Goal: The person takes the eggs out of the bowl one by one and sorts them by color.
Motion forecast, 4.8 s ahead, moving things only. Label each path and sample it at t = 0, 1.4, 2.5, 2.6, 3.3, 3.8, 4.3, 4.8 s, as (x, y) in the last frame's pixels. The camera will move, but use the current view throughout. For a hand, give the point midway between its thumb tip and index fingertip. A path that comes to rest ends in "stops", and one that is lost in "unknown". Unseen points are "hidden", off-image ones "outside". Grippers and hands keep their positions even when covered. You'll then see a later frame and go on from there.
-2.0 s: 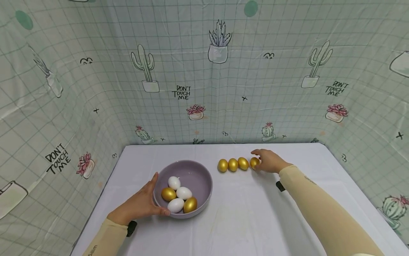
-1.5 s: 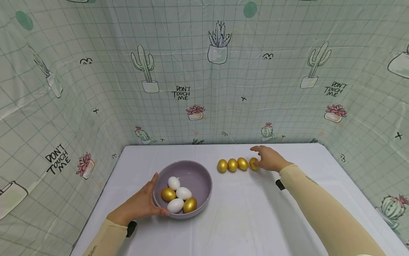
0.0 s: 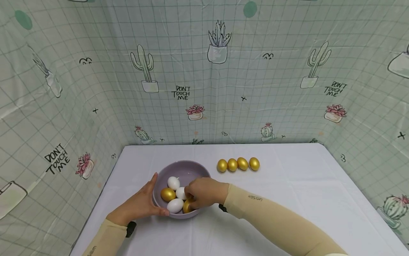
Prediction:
golden egg: (189, 206) (190, 203) (189, 203) (189, 203) (190, 197) (191, 188) (202, 174) (229, 154)
right hand: (192, 201) (191, 200) (189, 200) (189, 200) (191, 196) (192, 189) (201, 174) (228, 155)

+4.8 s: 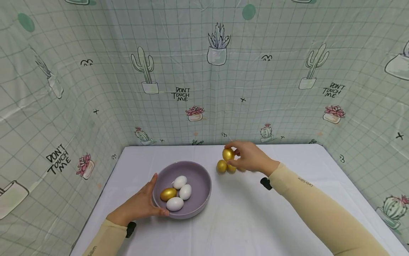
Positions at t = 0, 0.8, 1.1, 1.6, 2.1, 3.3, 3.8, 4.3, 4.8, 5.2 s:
golden egg: (228, 154) (262, 155) (265, 160) (265, 163) stops
right hand: (228, 156) (261, 154) (264, 158) (263, 162) (263, 161) (199, 159) (186, 166) (176, 176) (171, 185) (171, 182)

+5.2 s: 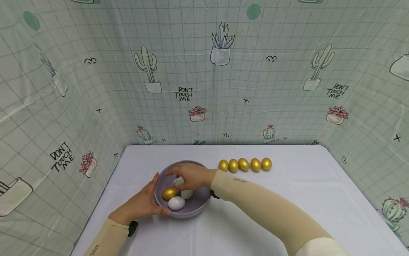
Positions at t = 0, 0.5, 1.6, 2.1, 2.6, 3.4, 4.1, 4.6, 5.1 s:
golden egg: (170, 193) (170, 193) (168, 195) (169, 194) (172, 183) (193, 163) (220, 155) (238, 152) (253, 151)
right hand: (173, 181) (169, 179) (168, 197) (170, 195) (173, 182) (193, 164) (219, 155) (237, 154) (252, 152)

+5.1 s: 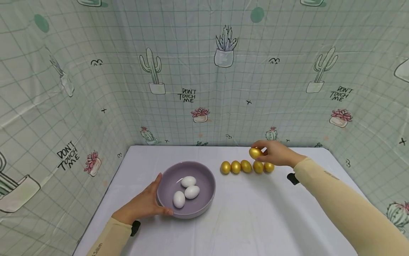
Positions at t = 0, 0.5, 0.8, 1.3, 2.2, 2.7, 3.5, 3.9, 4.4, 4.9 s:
golden egg: (256, 153) (268, 152) (272, 154) (278, 158) (277, 164) stops
right hand: (254, 153) (266, 153) (271, 154) (276, 158) (277, 163) (276, 166) (278, 165) (279, 159) (262, 146) (236, 150)

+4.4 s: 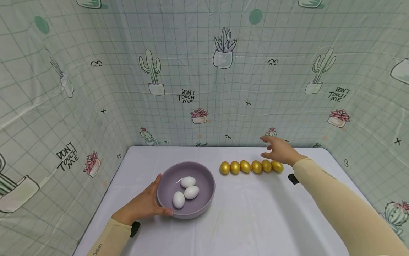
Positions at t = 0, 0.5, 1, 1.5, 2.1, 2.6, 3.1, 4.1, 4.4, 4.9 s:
right hand: (261, 147) (235, 150) (211, 163) (190, 181) (180, 193) (177, 196) (179, 200) (179, 202) (179, 202) (180, 198)

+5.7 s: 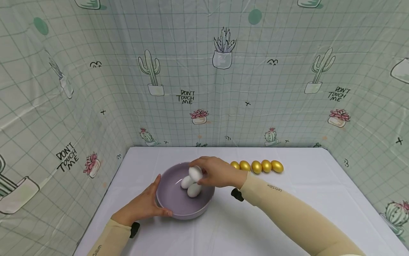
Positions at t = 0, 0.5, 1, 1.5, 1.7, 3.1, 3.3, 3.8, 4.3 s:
white egg: (196, 174) (210, 168) (222, 168) (229, 176) (230, 178) (231, 182) (231, 182) (230, 182) (224, 183)
right hand: (196, 174) (210, 167) (221, 167) (228, 175) (229, 176) (232, 180) (232, 180) (233, 178) (233, 172)

